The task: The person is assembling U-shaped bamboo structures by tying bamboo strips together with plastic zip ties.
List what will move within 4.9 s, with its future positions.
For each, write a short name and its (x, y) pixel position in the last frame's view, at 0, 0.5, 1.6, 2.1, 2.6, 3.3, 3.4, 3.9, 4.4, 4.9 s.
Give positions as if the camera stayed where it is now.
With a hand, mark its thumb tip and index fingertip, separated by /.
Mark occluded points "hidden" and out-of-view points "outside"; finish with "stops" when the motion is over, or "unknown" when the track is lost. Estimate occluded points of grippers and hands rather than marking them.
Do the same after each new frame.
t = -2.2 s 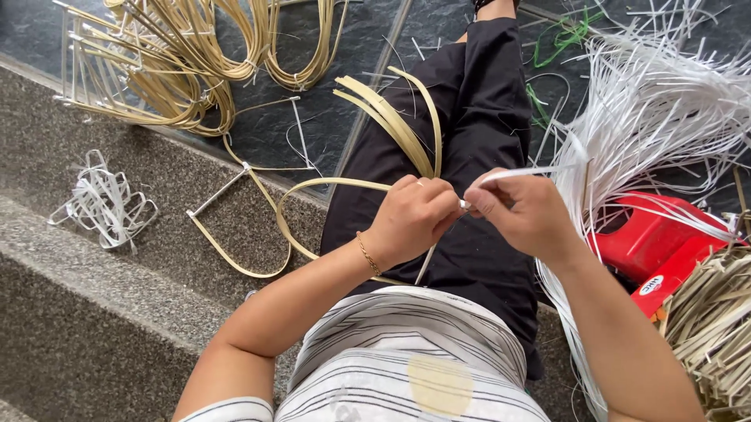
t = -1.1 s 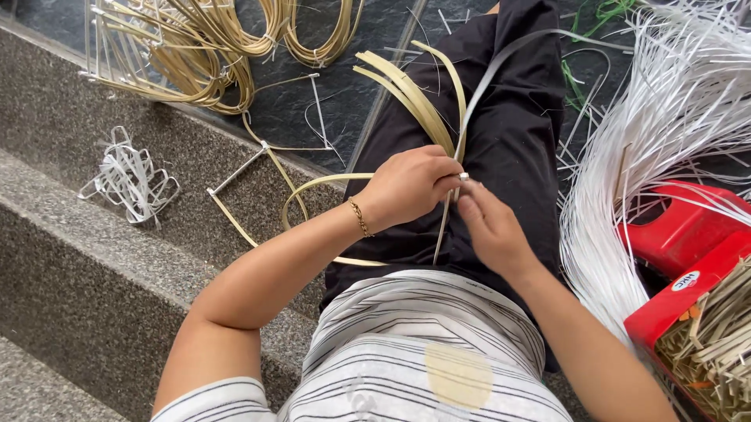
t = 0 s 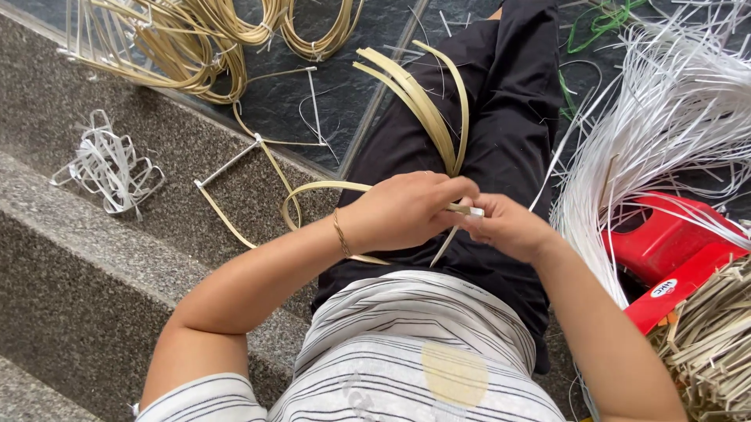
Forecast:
curved bamboo strip with crossbar: (340, 184) (339, 195) (435, 219) (440, 216) (427, 204) (329, 179) (326, 174) (326, 172) (330, 176) (418, 206)
white plastic tying strip: (540, 193) (474, 196) (495, 120) (510, 173) (499, 150) (494, 119) (489, 201) (459, 240) (547, 246) (460, 156)
left hand: (462, 218)/(462, 201) (460, 219)/(459, 213) (435, 174)/(438, 169) (452, 179)/(456, 174) (435, 151)/(428, 152) (431, 188)/(433, 179) (429, 179)/(431, 168) (426, 182)/(428, 173) (428, 187)/(430, 184) (418, 167)/(410, 153)
right hand: (464, 217)/(457, 222) (476, 182)/(486, 190) (442, 193)/(428, 182) (610, 179)/(598, 190) (565, 221)/(547, 219) (447, 161)/(443, 160) (436, 206)/(432, 197) (478, 181)/(463, 189) (437, 158)/(421, 185) (541, 142)/(532, 141)

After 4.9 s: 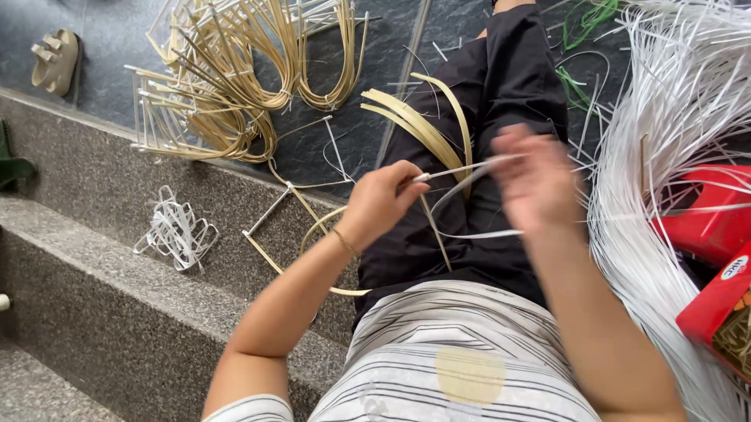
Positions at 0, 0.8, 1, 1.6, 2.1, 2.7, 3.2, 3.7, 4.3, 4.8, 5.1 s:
curved bamboo strip with crossbar: (432, 223) (421, 174) (458, 188) (364, 119) (443, 242) (453, 248) (461, 235) (465, 234) (466, 270) (445, 226) (459, 261)
white plastic tying strip: (469, 169) (519, 140) (485, 215) (459, 167) (416, 211) (564, 229) (424, 235) (429, 239) (431, 221) (448, 213) (429, 214)
left hand: (425, 187)/(417, 175) (405, 169)/(420, 162) (404, 179)/(417, 165) (332, 126)/(320, 129) (406, 225)/(394, 212) (406, 220)/(405, 208) (417, 220)/(406, 211) (423, 223)/(407, 218) (427, 252)/(417, 245) (411, 225)/(406, 224) (419, 241)/(410, 239)
right hand: (547, 140)/(538, 142) (453, 190)/(434, 187) (419, 232)/(412, 219) (648, 272)/(637, 269) (425, 202)/(431, 218) (419, 216)/(414, 230) (422, 272)/(410, 280) (428, 283)/(410, 287) (435, 218)/(427, 226) (477, 226)/(479, 242) (434, 211)/(427, 227)

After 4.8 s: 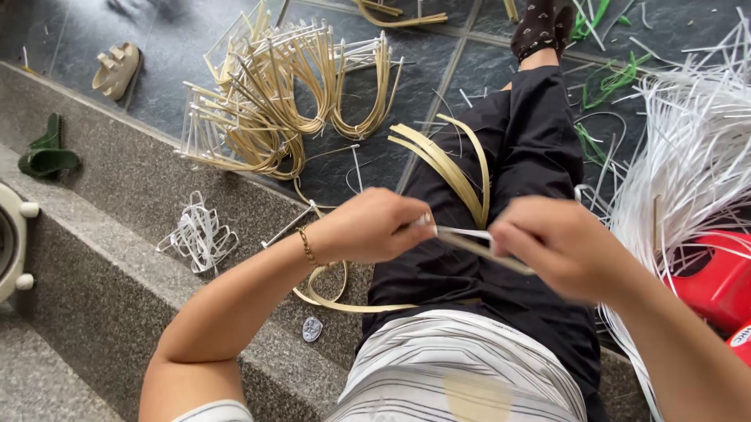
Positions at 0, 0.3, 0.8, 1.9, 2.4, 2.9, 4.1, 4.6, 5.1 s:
curved bamboo strip with crossbar: (464, 244) (474, 278) (459, 232) (466, 297) (470, 293) (453, 247) (470, 266) (470, 272) (480, 268)
white plastic tying strip: (467, 232) (450, 233) (426, 240) (581, 275) (587, 269) (458, 245) (467, 232) (467, 235) (562, 268)
left hand: (431, 239)/(426, 239) (437, 254)/(428, 252) (418, 216)/(426, 208) (418, 287)/(422, 271) (431, 289)/(429, 267) (432, 253)/(421, 245) (440, 267)/(429, 255) (442, 273)/(433, 259) (447, 260)/(432, 255)
right hand: (494, 246)/(495, 263) (454, 230)/(446, 246) (442, 272)/(437, 264) (445, 275)/(442, 296) (443, 265)/(437, 279) (468, 262)/(472, 258) (488, 226)/(479, 227) (484, 236)/(480, 241) (452, 271)/(449, 287)

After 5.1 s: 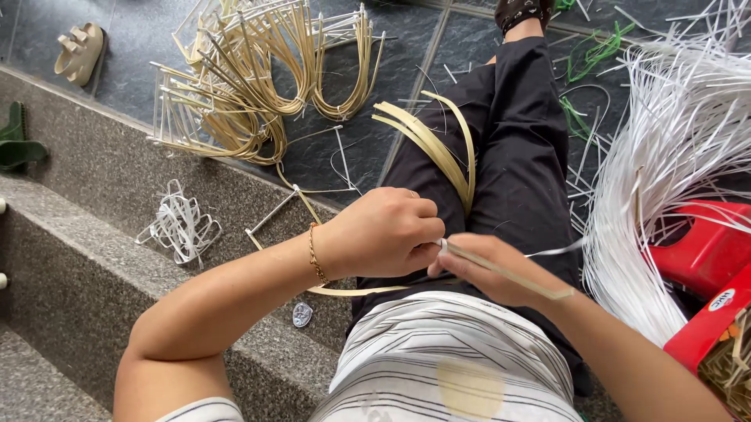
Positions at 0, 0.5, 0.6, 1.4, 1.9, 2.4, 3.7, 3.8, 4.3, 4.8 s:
curved bamboo strip with crossbar: (469, 256) (469, 245) (474, 242) (450, 234) (451, 224) (460, 235) (484, 263) (479, 262) stops
white plastic tying strip: (552, 251) (437, 259) (438, 257) (462, 239) (456, 236) (450, 255) (463, 253) (465, 224) (469, 225) (471, 224)
left hand: (436, 249)/(420, 244) (434, 245)/(439, 237) (433, 242)/(438, 237) (435, 240)/(417, 237) (422, 221)/(406, 224) (425, 233)/(408, 236) (453, 250)/(444, 246) (451, 262)/(438, 250) (447, 258)/(430, 253) (456, 258)/(434, 252)
right hand: (441, 259)/(439, 275) (433, 289)/(434, 311) (426, 288)/(427, 309) (477, 256)/(478, 263) (474, 253)/(461, 251) (470, 284)/(460, 285) (461, 255)/(456, 263) (477, 218)/(472, 226) (479, 224)/(477, 232) (485, 224)/(486, 234)

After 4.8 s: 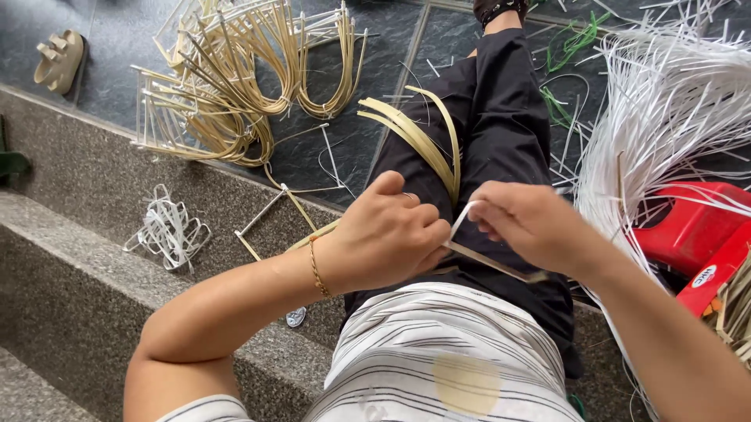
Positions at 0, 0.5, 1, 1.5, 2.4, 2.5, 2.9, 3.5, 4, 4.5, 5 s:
curved bamboo strip with crossbar: (467, 252) (464, 253) (463, 267) (463, 253) (327, 215) (327, 217) (332, 234) (331, 216) (332, 215) (328, 210) (321, 207)
white plastic tying strip: (460, 218) (462, 218) (470, 242) (446, 252) (442, 240) (448, 230) (459, 276) (448, 260) (447, 256) (455, 226) (462, 233)
left hand: (446, 252)/(424, 247) (438, 246)/(413, 246) (439, 250)/(411, 252) (438, 244)/(425, 242) (420, 242)/(422, 236) (428, 257)/(422, 247) (438, 298)/(417, 287) (440, 245)/(430, 242) (438, 253)/(428, 250) (440, 259)/(427, 255) (438, 256)/(421, 253)
right hand: (474, 217)/(475, 228) (487, 216)/(481, 223) (498, 233)/(505, 249) (445, 272)/(436, 281) (444, 249)/(442, 259) (451, 223)/(446, 227) (463, 262)/(474, 281) (450, 287)/(438, 290) (449, 265)/(441, 268) (467, 221)/(463, 238) (477, 239)/(468, 245)

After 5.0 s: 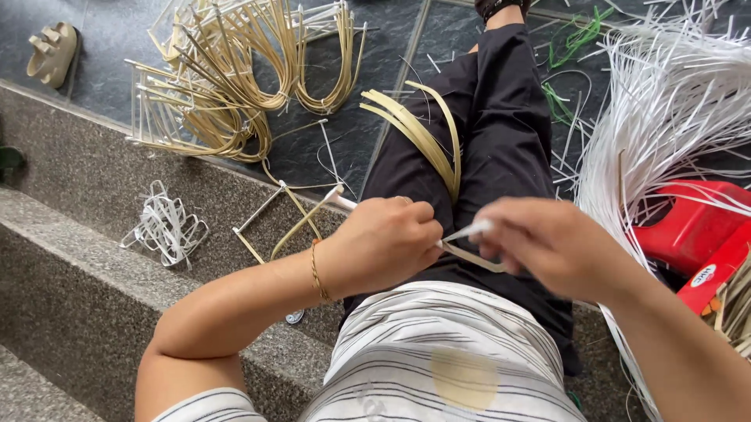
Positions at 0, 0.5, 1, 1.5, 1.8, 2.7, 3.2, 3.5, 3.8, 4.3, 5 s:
curved bamboo strip with crossbar: (323, 203) (320, 199) (319, 199) (323, 197) (315, 194) (317, 190) (316, 190) (316, 195) (308, 197) (296, 191) (300, 188)
white plastic tying strip: (465, 232) (453, 245) (447, 253) (453, 256) (454, 247) (453, 259) (450, 262) (554, 218) (470, 248) (466, 257) (464, 234)
left hand: (441, 255)/(423, 251) (436, 231)/(425, 231) (442, 235)/(428, 232) (446, 245)/(435, 241) (443, 236)/(427, 233) (450, 244)/(436, 241) (449, 252)/(441, 249) (454, 284)/(436, 271) (439, 277)/(429, 269) (444, 255)/(429, 250) (451, 268)/(435, 257)
right hand: (480, 239)/(470, 244) (475, 278)/(468, 281) (458, 287)/(445, 282) (457, 286)/(441, 283) (474, 269)/(467, 271) (452, 295)/(441, 296) (455, 273)/(450, 282) (471, 255)/(449, 260) (486, 243)/(491, 261) (484, 277)/(470, 280) (479, 230)/(474, 243)

